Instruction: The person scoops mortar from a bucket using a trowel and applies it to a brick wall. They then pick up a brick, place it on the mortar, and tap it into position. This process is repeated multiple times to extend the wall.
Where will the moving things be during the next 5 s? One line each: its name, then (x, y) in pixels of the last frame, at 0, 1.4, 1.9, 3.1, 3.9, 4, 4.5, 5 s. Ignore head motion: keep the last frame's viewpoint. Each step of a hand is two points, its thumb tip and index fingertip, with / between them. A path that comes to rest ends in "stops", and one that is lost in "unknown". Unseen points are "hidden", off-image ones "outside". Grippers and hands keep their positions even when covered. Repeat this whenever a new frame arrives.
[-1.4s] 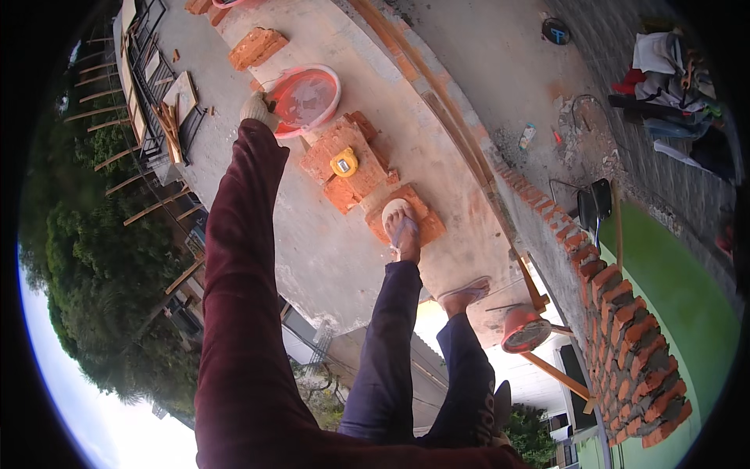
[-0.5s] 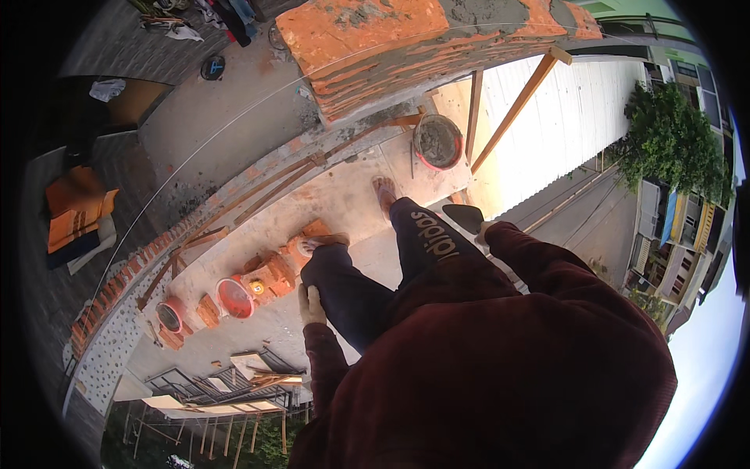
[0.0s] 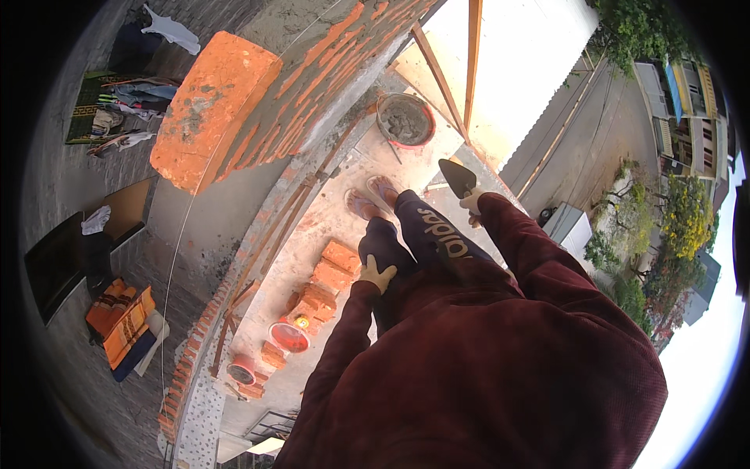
steel trowel with wooden handle: (459, 181) (405, 128) (411, 138) (402, 136) (419, 134) (425, 136) (424, 139) (391, 126)
left hand: (394, 268)/(368, 254) (390, 262)/(375, 253) (391, 260)/(376, 253) (397, 259)/(385, 252) stops
right hand: (461, 203)/(466, 205) (415, 139)/(417, 138) (421, 155)/(427, 147) (404, 139)/(403, 146) (423, 149)/(425, 151) (421, 150)/(425, 156) (434, 155)/(436, 153) (413, 132)/(415, 134)

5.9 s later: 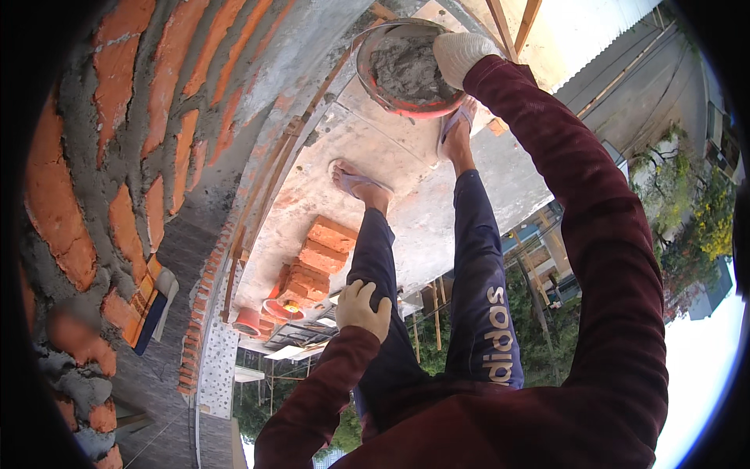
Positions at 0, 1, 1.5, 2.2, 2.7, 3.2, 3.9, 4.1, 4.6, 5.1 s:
steel trowel with wooden handle: hidden (442, 82) (424, 81) (424, 89) (419, 76) (441, 72) (424, 76) (420, 85) (420, 81) (436, 84)
right hand: (452, 63)/(454, 60) (428, 130)/(436, 117) (421, 114)/(423, 110) (437, 106)/(427, 120) (427, 91)/(433, 113) (446, 110)/(453, 102) (424, 112)/(424, 121) (426, 118)/(433, 120) (444, 107)/(447, 108) (437, 107)/(446, 95)

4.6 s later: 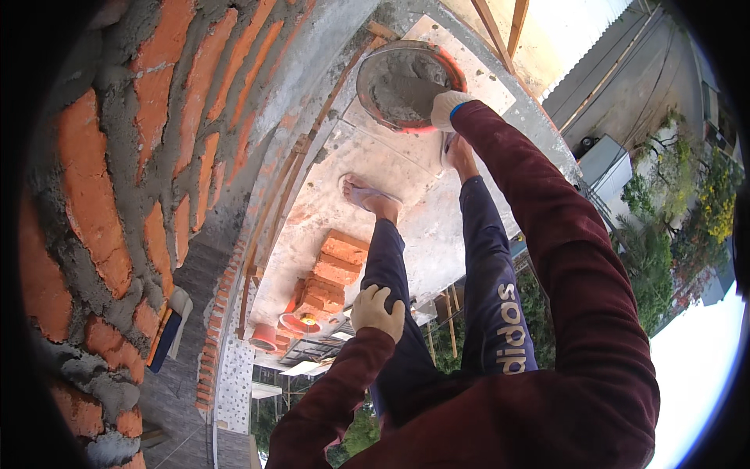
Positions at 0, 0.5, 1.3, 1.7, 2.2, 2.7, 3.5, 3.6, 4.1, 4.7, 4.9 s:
steel trowel with wooden handle: (420, 95) (435, 97) (413, 103) (437, 117) hidden hidden hidden hidden hidden hidden hidden
left hand: (398, 303)/(387, 292) (397, 306)/(387, 293) (377, 306)/(366, 292) (379, 292)/(364, 276) (403, 308)/(380, 284) (417, 328)/(399, 313) (378, 319)/(376, 304) (352, 326)/(350, 309) (354, 308)/(355, 301) (342, 314)/(342, 306) (365, 321)/(360, 306)
right hand: (444, 118)/(447, 119) (438, 119)/(446, 107) (436, 135)/(440, 128) (477, 164)/(479, 157) unknown

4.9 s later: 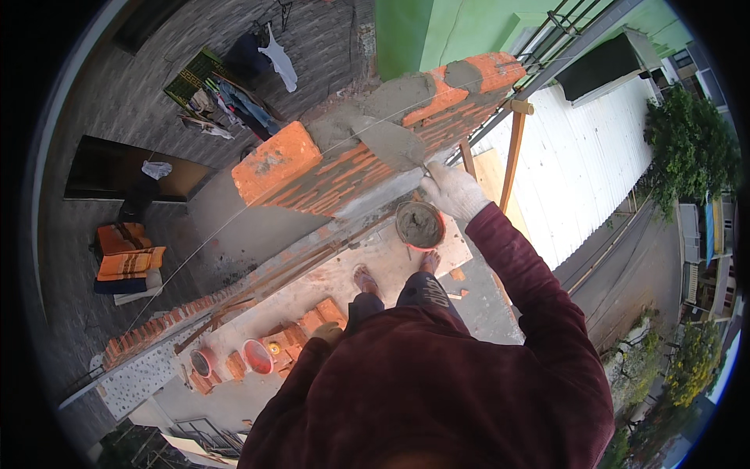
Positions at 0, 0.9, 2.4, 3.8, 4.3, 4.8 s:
steel trowel with wooden handle: (396, 145) (437, 207) (414, 237) (455, 59) (432, 63) (405, 49)
left hand: (340, 334)/(340, 327) (372, 332)/(360, 312) (363, 327)/(360, 316) (356, 339)/(342, 332) (360, 308)/(357, 305) (327, 330)/(326, 328)
right hand: (427, 180)/(436, 174) (452, 232)/(457, 228) (418, 254)/(423, 250) (504, 72)/(498, 64) (468, 79)/(468, 74) (468, 89)/(475, 81)

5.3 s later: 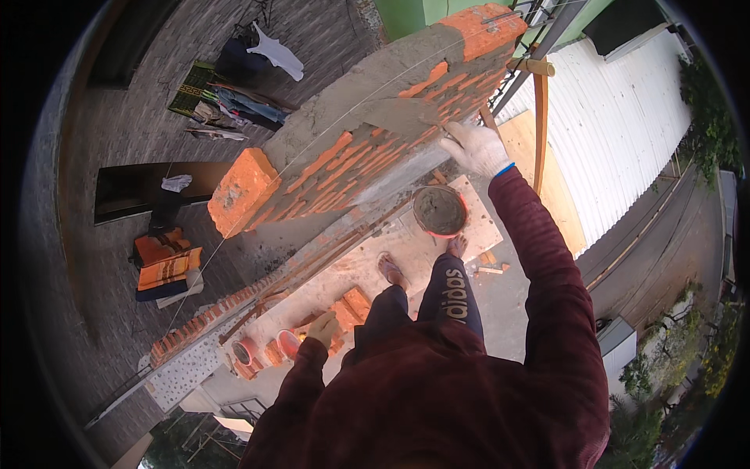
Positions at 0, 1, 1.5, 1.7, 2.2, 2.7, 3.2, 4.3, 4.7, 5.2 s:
steel trowel with wooden handle: (407, 117) (457, 222) (452, 232) (450, 236) (443, 246) (491, 252) (544, 257) (521, 255) (499, 220) (351, 99)
orange clay brick: (345, 314) (345, 314) (345, 314) (346, 315) (337, 291) (326, 293) (296, 105) (330, 103) (331, 104) (323, 115)
left hand: (335, 325)/(335, 317) (343, 331)/(324, 330) (351, 322)/(323, 323) (350, 318)/(327, 321) (320, 298)/(336, 296) (318, 323)/(338, 254) (299, 132)/(294, 56) (338, 138)/(324, 71) (342, 133)/(325, 71) (294, 139)/(286, 105)
right hand: (445, 143)/(454, 134) (449, 229)/(453, 230) unknown

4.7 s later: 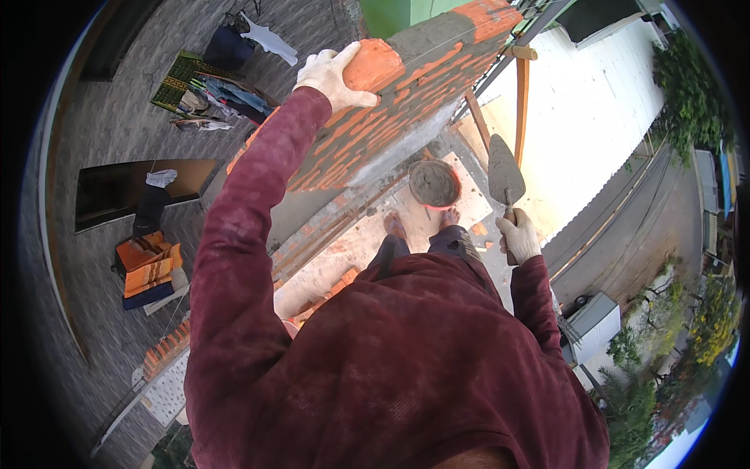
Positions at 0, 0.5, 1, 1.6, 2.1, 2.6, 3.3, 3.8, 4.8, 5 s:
steel trowel with wooden handle: (505, 177) (412, 58) (506, 135) (480, 170) (459, 186) (431, 192) (426, 197) (480, 168) (409, 47) (453, 31)
orange clay brick: (361, 72) (352, 81) (357, 77) (355, 76) (354, 76) (253, 73) (335, 274) (338, 313) (359, 318) (351, 303)
left hand: (372, 97)/(353, 43) (324, 102)/(310, 74) (348, 89)/(351, 51) (404, 61)/(397, 13) (352, 96)/(343, 29) (277, 67)/outside (327, 309)/(298, 263) (346, 321)/(312, 295) (367, 317)/(337, 307) (359, 302)/(326, 290)
right hand: (500, 220)/(504, 219) (455, 140)/(457, 101) (499, 190)/(510, 177) (479, 215)/(486, 209) (468, 209)/(471, 209) (436, 207)/(436, 208) (440, 217)/(438, 213) (536, 193)/(525, 185) (455, 47)/(464, 41) (517, 52)/(516, 41)

